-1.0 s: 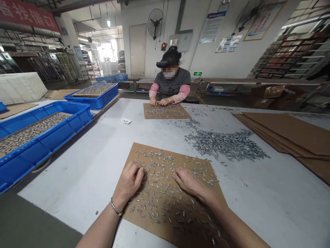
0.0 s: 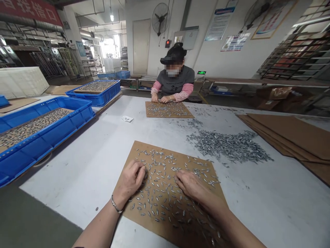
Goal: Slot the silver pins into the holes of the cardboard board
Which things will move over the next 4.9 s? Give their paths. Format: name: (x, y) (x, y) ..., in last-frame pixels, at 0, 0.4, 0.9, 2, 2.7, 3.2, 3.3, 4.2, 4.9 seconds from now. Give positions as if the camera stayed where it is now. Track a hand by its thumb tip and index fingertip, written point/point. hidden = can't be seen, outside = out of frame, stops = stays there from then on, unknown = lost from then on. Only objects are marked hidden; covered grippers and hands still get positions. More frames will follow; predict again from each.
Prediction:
right hand: (177, 178)/(179, 184) (170, 175)/(173, 182) (172, 174)/(173, 180) (187, 173)/(188, 179) (182, 177)/(185, 185) (181, 172)/(184, 180) (182, 172)/(185, 180) (176, 173)/(178, 179) (183, 172)/(184, 178)

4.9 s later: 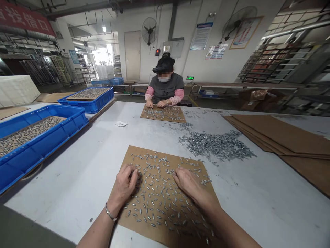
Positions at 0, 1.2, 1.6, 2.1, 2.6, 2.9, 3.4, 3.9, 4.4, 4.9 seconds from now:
right hand: (177, 175)/(178, 181) (177, 179)/(179, 184) (179, 180)/(180, 186) (193, 178)/(192, 183) (182, 179)/(185, 186) (184, 181)/(187, 188) (179, 180)/(182, 185) (179, 174)/(182, 180) (183, 180)/(185, 184) (184, 175)/(185, 180)

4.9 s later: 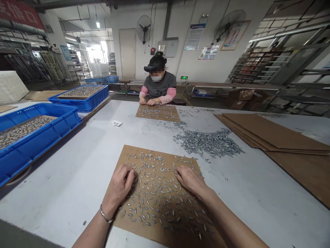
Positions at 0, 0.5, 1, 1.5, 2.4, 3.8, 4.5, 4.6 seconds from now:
small silver pins: (159, 189) (159, 189) (158, 188) (158, 188) (151, 188) (147, 181) (147, 184) (147, 184)
left hand: (132, 171)/(134, 174) (131, 171)/(133, 175) (131, 171)/(133, 175) (131, 172)/(133, 174) (127, 171)/(129, 173) (130, 158)/(131, 160) (137, 159)/(137, 161) (137, 160)/(137, 161)
right hand: (178, 174)/(179, 178) (170, 175)/(171, 179) (167, 171)/(169, 175) (163, 173)/(164, 179) (153, 170)/(153, 174) (150, 156)/(149, 159) (145, 159)/(146, 163) (145, 159)/(146, 163)

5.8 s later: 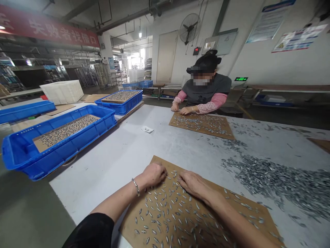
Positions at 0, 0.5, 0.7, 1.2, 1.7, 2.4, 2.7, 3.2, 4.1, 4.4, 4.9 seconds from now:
small silver pins: (175, 206) (175, 204) (172, 201) (171, 203) (172, 204) (169, 202) (170, 202) (170, 201) (171, 203) (170, 204) (174, 207)
left hand: (163, 173)/(164, 176) (161, 168)/(160, 170) (153, 164)/(153, 166) (164, 171)/(163, 173) (161, 175)/(160, 177) (147, 164)/(149, 167) (150, 164)/(152, 168) (156, 165)/(156, 169) (155, 161)/(156, 165) (150, 166)/(153, 170) (157, 180)/(158, 182)
right hand: (179, 177)/(182, 183) (177, 173)/(176, 176) (171, 171)/(170, 174) (167, 167)/(167, 171) (168, 170)/(168, 174) (166, 171)/(167, 174) (165, 165)/(165, 168) (166, 163)/(166, 167) (164, 163)/(164, 166) (163, 164)/(162, 166) (171, 176)/(172, 180)

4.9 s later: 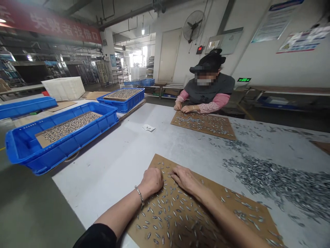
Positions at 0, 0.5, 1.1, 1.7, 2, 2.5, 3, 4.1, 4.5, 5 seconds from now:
left hand: (159, 178)/(159, 180) (153, 167)/(155, 172) (145, 165)/(149, 169) stops
right hand: (173, 174)/(173, 178) (175, 169)/(175, 173) (171, 168)/(170, 172) (177, 181)/(176, 185) (173, 178)/(176, 183) (182, 170)/(182, 174) (176, 169)/(176, 172) (173, 163)/(172, 166) (173, 162)/(171, 163) (180, 172)/(179, 174)

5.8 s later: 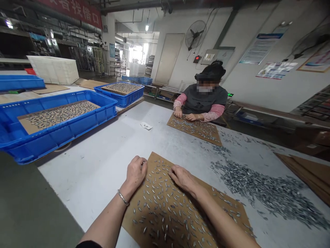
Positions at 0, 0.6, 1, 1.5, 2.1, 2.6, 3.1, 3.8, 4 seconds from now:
left hand: (144, 162)/(147, 164) (144, 161)/(147, 164) (144, 162)/(147, 164) (145, 162)/(147, 164) (167, 171)/(168, 175) (166, 171)/(168, 174) (161, 159)/(163, 162) (168, 169)/(167, 170) (169, 168)/(166, 170)
right hand: (169, 172)/(171, 176) (181, 175)/(178, 174) (179, 171)/(178, 174) (179, 170)/(177, 171) (196, 186)/(196, 189) (182, 168)/(177, 167) (175, 167)/(173, 169) (175, 169)/(175, 172) (174, 169)/(174, 173)

